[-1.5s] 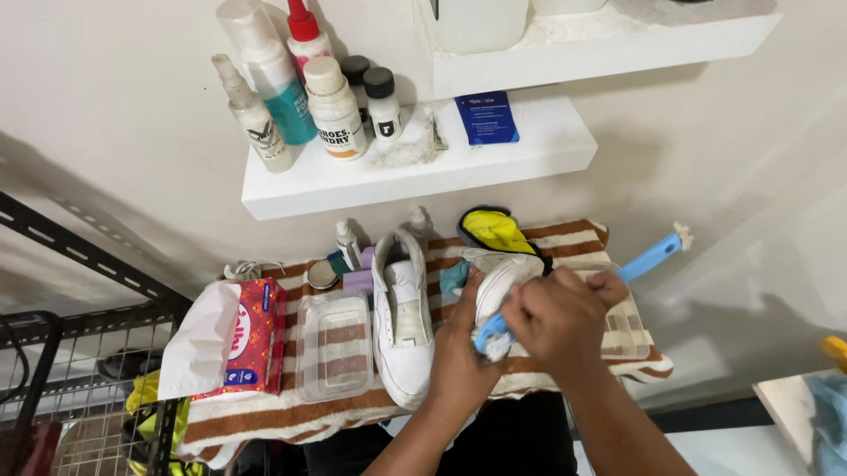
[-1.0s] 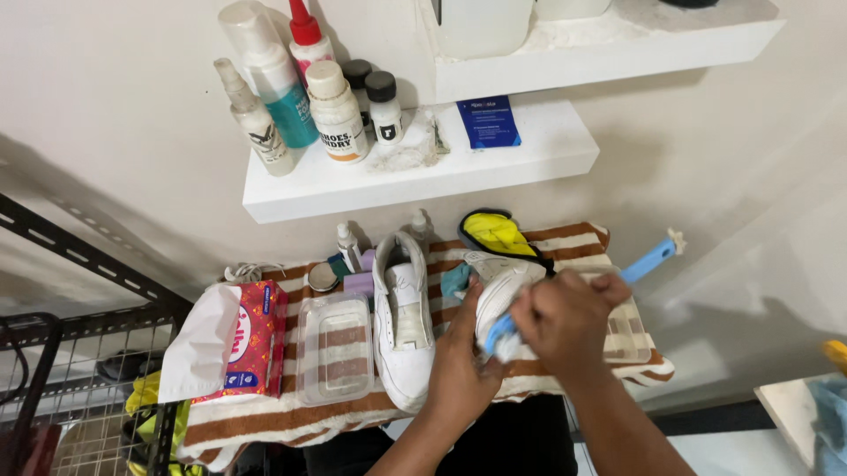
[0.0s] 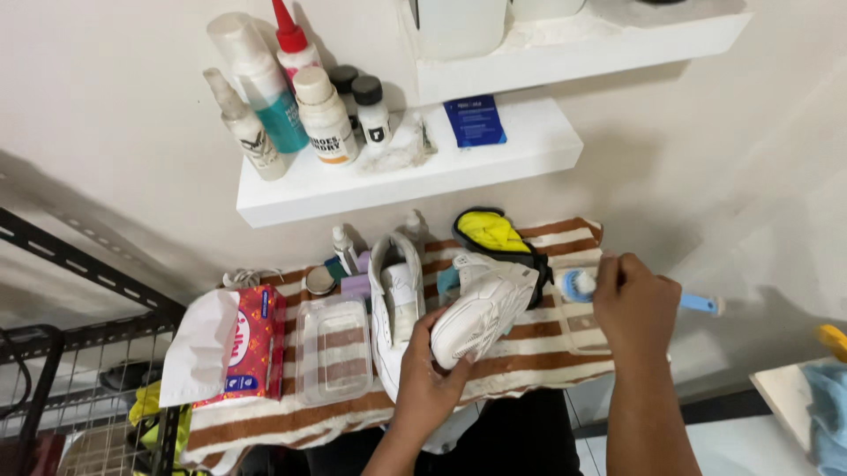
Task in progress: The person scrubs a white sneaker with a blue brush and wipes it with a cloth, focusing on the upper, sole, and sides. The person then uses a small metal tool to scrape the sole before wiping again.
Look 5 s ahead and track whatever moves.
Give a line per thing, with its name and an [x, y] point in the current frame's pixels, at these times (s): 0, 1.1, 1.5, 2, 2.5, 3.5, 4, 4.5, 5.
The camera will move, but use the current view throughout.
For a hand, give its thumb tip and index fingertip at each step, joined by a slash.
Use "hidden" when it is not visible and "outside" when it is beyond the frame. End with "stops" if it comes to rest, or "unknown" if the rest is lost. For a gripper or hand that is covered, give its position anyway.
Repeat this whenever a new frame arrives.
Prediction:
white sneaker: [483, 307] [422, 308] [430, 305] [456, 303] [477, 277] [462, 333] [465, 320] [487, 297] [458, 292]
blue long-handled brush: [642, 294] [416, 278] stops
teal cloth: [447, 280] [447, 280] [492, 310] [541, 312] [399, 361] [433, 324] [444, 313] [430, 315] [412, 354]
left hand: [475, 363]/[453, 320] [375, 386]/[358, 335] [381, 379]/[362, 332] [433, 377]/[397, 317] [458, 377]/[442, 339] [450, 373]/[431, 327] [445, 380]/[428, 323] [440, 373]/[423, 327] [456, 380]/[442, 345]
right hand: [615, 269]/[609, 304] [443, 301]/[449, 289] [500, 307]/[491, 292] [568, 334]/[551, 300] [469, 374]/[436, 337] [491, 317]/[464, 298] [463, 347]/[452, 317] [445, 370]/[426, 353] [446, 383]/[425, 376]

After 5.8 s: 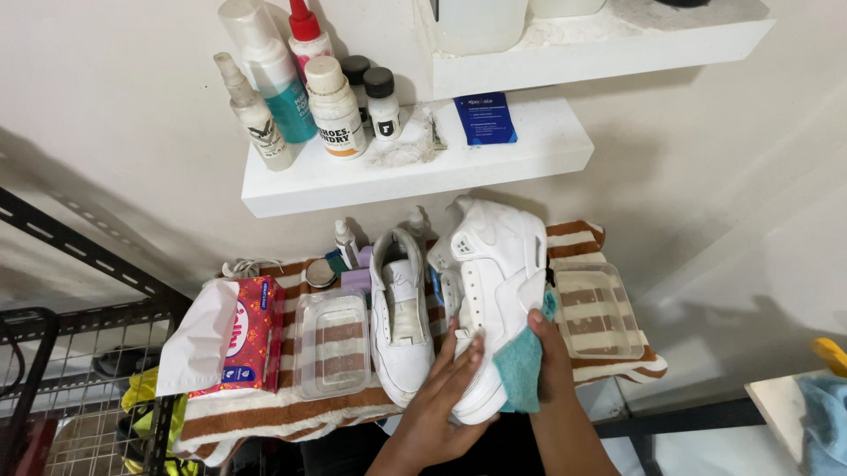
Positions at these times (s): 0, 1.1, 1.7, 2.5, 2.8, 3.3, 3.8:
white sneaker: [490, 297] [475, 290] [478, 300] [456, 276] [453, 301] [481, 295] [486, 340]
teal cloth: [520, 366] [573, 320] [519, 310] [467, 367] [535, 363] [478, 343] [645, 296]
left hand: [494, 422]/[470, 358] [485, 420]/[428, 328] [485, 425]/[432, 342] [443, 406]/[426, 341] [409, 390]/[460, 358] [409, 382]/[450, 362] [410, 433]/[476, 411]
right hand: [534, 322]/[500, 294] [622, 307]/[599, 272] [505, 358]/[497, 347] [461, 445]/[445, 437] [601, 364]/[563, 350] [469, 431]/[442, 405] [718, 309]/[682, 268]

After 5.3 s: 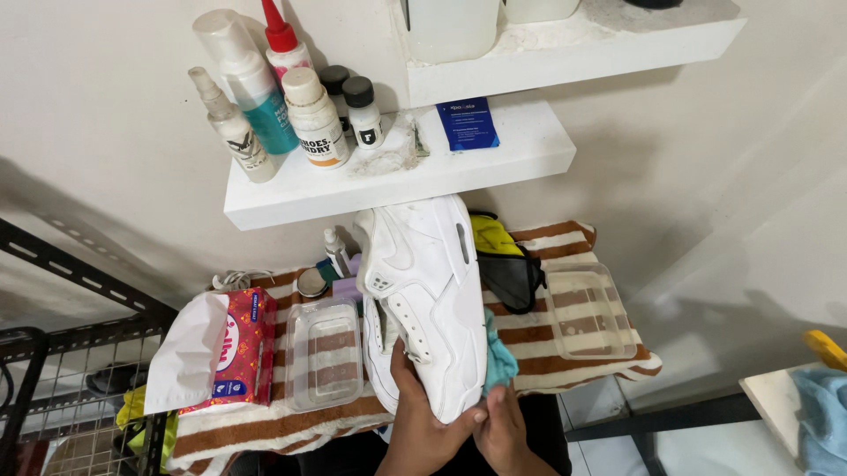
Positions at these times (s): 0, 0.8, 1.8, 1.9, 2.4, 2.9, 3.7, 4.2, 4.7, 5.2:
white sneaker: [426, 297] [459, 287] [413, 314] [416, 318] [414, 312] [417, 321] [360, 338] [324, 369] [299, 373] [340, 372]
teal cloth: [499, 357] [541, 337] [493, 339] [499, 336] [497, 335] [520, 320] [549, 322] [492, 261] [472, 273] [472, 273]
left hand: [485, 417]/[401, 345] [472, 385]/[423, 332] [456, 371]/[413, 323] [456, 376]/[403, 332] [456, 364]/[401, 330] [457, 380]/[401, 335] [389, 394]/[376, 350] [345, 422]/[331, 378] [300, 430]/[295, 380] [343, 426]/[342, 391]
right hand: [503, 391]/[490, 349] [486, 397]/[509, 379] [479, 390]/[476, 375] [494, 385]/[493, 368] [491, 377]/[484, 359] [510, 349]/[512, 329] [568, 330]/[564, 312] [480, 280]/[491, 263] [457, 322]/[456, 315] [518, 262]/[510, 245]

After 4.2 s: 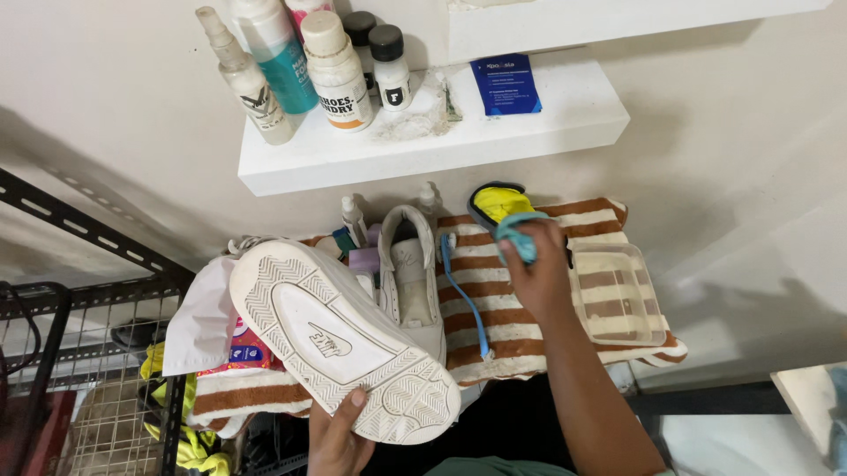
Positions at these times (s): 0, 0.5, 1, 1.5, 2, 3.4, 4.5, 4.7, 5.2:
white sneaker: [341, 341] [316, 344] [358, 344] [428, 317] [444, 307] [441, 301] [432, 308] stops
teal cloth: [520, 235] [497, 247] stops
small metal scraping tool: hidden hidden hidden hidden [508, 340] [517, 373] [548, 355] [525, 356] [511, 370]
left hand: [363, 397]/[348, 350] [318, 402]/[311, 351] [361, 399]/[358, 362] [436, 374]/[416, 324] [458, 363]/[428, 314] [481, 377]/[409, 325] [454, 367]/[413, 320] [457, 367]/[412, 320] [474, 377]/[406, 327]
right hand: [508, 256]/[519, 238] [478, 297]/[477, 289] [545, 236]/[537, 218] [544, 223]/[544, 224] [515, 355]/[514, 346] [505, 374]/[507, 375] [527, 357]/[526, 352] [511, 358]/[512, 354] [495, 370]/[498, 369]

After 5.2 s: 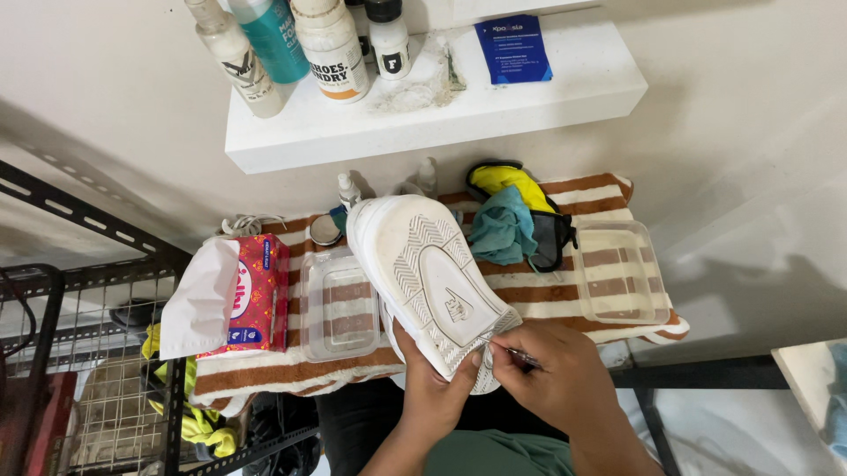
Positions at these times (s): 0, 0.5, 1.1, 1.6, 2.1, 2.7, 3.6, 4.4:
white sneaker: [434, 288] [424, 286] [435, 289] [414, 289] [391, 299] [461, 306] [469, 303] [500, 281]
teal cloth: [502, 226] [502, 226] [502, 226] [500, 224] [496, 227] [506, 241] [542, 285] [512, 270]
small metal scraping tool: [516, 354] [558, 287] hidden hidden hidden hidden hidden hidden
left hand: [477, 361]/[407, 310] [465, 361]/[400, 307] [451, 352]/[434, 304] [432, 352]/[416, 305] [404, 367]/[398, 319] [480, 393]/[421, 319] [482, 411]/[421, 323] [481, 386]/[411, 300]
right hand: [499, 355]/[502, 354] [555, 289]/[548, 286] [463, 303]/[468, 270] [497, 269]/[515, 288] [500, 258]/[505, 254] [513, 267]/[525, 275] [549, 305]/[573, 328] [552, 263]/[529, 237]

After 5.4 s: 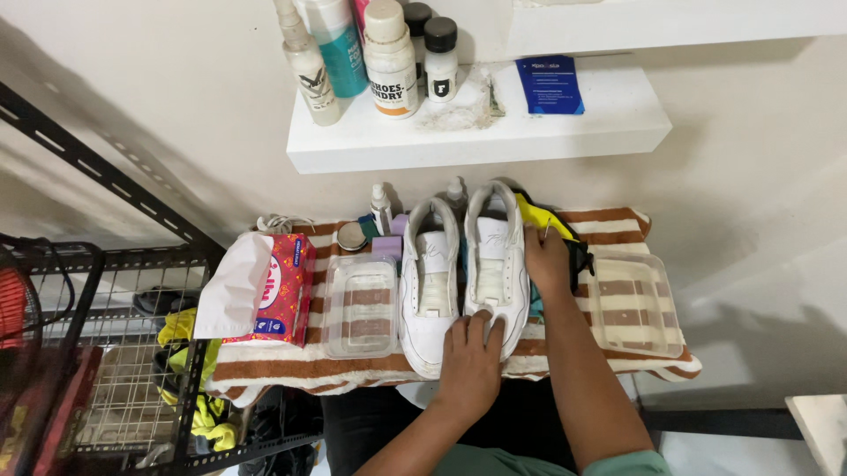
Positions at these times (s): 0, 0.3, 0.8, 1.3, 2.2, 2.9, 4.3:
white sneaker: [495, 264] [502, 268] [505, 238] [501, 239] [507, 252] [501, 261] [501, 263]
small purple sponge block: [400, 223] [400, 223] hidden hidden [338, 228] [615, 273] hidden
left hand: [498, 365]/[501, 323] [500, 367]/[506, 322] [495, 363]/[504, 325] [497, 363]/[503, 328] [505, 357]/[512, 336] [496, 363]/[506, 321] [495, 361]/[506, 323]
right hand: [537, 229]/[537, 253] [544, 224]/[550, 236] [396, 234]/[398, 250] [388, 218]/[390, 219] [350, 237]/[349, 238] [619, 279]/[621, 289] [566, 292]/[554, 282]

